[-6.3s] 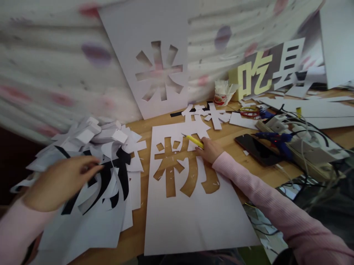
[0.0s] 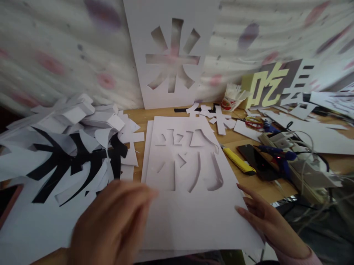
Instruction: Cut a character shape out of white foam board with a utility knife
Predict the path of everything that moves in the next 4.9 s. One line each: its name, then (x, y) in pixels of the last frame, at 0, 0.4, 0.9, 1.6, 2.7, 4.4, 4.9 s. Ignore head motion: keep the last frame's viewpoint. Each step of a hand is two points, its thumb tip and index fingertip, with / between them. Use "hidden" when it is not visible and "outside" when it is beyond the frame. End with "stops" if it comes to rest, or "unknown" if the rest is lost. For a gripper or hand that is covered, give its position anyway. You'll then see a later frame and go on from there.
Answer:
white foam board stencil with 粉 cutout: (190, 180) (190, 179) (186, 181) (185, 183) hidden (190, 193) (188, 188)
right hand: (238, 204)/(235, 184) (239, 199)/(236, 184) (233, 199)/(229, 186) (237, 211)/(232, 195) unknown

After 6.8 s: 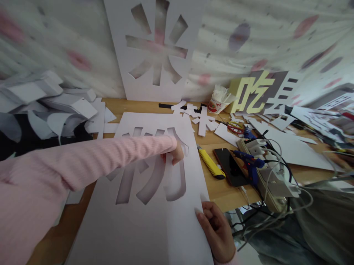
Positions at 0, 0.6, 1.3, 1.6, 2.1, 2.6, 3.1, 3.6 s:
left hand: (179, 164)/(175, 161) (229, 161)/(232, 166) (188, 193)/(182, 199) (190, 195)/(181, 197) (190, 194)/(182, 196) (182, 193)/(183, 197) (179, 187)/(179, 195) (214, 213)/(221, 223)

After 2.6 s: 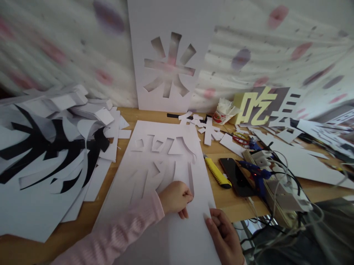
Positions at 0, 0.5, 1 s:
left hand: (189, 199)/(190, 203) (187, 192)/(187, 200) (221, 216)/(229, 227)

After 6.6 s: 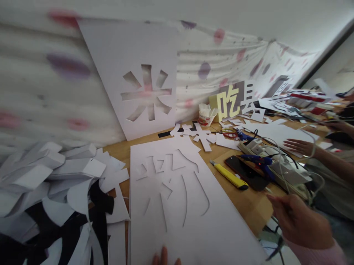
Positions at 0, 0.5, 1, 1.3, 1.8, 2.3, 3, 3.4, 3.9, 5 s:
yellow utility knife: (230, 175) (230, 175) (230, 175) (230, 175) (230, 175) (230, 175) (223, 169) (210, 163) (202, 161) (184, 153)
white foam board stencil with 粉 cutout: hidden hidden (186, 198) (193, 190) (187, 189) (173, 195) stops
right hand: (270, 199)/(275, 208) (238, 196)/(229, 190) (211, 211)/(208, 191) (210, 213)/(210, 190) (209, 213)/(208, 191) (197, 157)/(196, 159) (227, 173)/(227, 172) (216, 165)/(209, 164) (199, 157)/(199, 151) (190, 162)/(183, 152)

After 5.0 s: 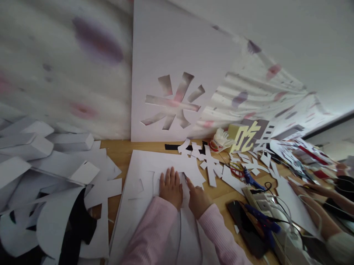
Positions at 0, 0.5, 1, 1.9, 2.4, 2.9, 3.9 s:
yellow utility knife: (189, 183) (189, 183) (190, 187) (193, 193) (195, 196) (199, 199) (206, 205)
right hand: (193, 196)/(187, 178) (194, 198)/(188, 180) (194, 202)/(189, 182) (198, 208)/(190, 188) (204, 212)/(193, 192) unknown

